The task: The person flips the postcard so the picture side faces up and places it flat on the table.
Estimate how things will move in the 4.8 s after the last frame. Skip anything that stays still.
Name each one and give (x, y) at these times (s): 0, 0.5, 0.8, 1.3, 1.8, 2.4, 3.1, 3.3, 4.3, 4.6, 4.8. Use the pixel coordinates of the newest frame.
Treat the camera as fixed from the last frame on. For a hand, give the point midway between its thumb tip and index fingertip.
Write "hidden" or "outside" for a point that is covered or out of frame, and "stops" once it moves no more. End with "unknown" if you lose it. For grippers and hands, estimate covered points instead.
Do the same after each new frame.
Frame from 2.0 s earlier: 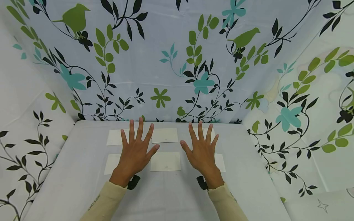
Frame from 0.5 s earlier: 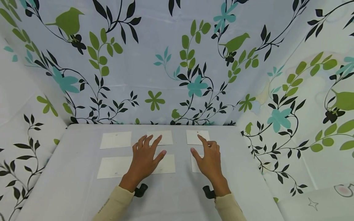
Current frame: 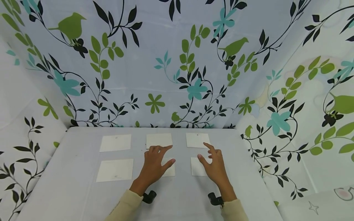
left hand: (171, 153) (179, 159) (182, 161) (187, 164) (190, 165) (192, 167) (191, 167) (191, 167) (188, 164) stops
right hand: (198, 149) (205, 154) (208, 157) (210, 160) (213, 163) (211, 164) (215, 166) (216, 166) (217, 164) stops

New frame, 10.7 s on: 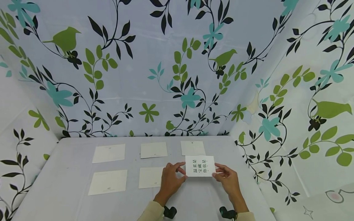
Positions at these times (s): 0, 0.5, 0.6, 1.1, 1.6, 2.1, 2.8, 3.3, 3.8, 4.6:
white postcard with black characters: (200, 166) (199, 168) (199, 168) (198, 171) stops
left hand: (183, 169) (182, 171) (182, 171) (181, 174) (181, 177) (182, 177) (181, 178) (175, 177) (162, 176) (147, 179)
right hand: (211, 168) (210, 171) (210, 171) (208, 173) (208, 175) (208, 176) (208, 176) (207, 176) (199, 174) (178, 174)

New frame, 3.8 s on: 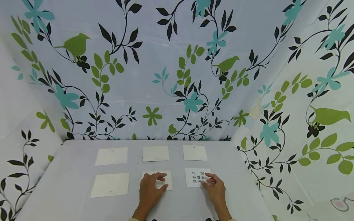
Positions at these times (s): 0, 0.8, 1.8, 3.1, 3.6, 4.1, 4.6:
left hand: (164, 179) (150, 182) (144, 184) (143, 185) (143, 185) (142, 182) (140, 180)
right hand: (201, 178) (180, 178) (169, 181) (168, 182) (168, 179) (169, 178) (170, 177)

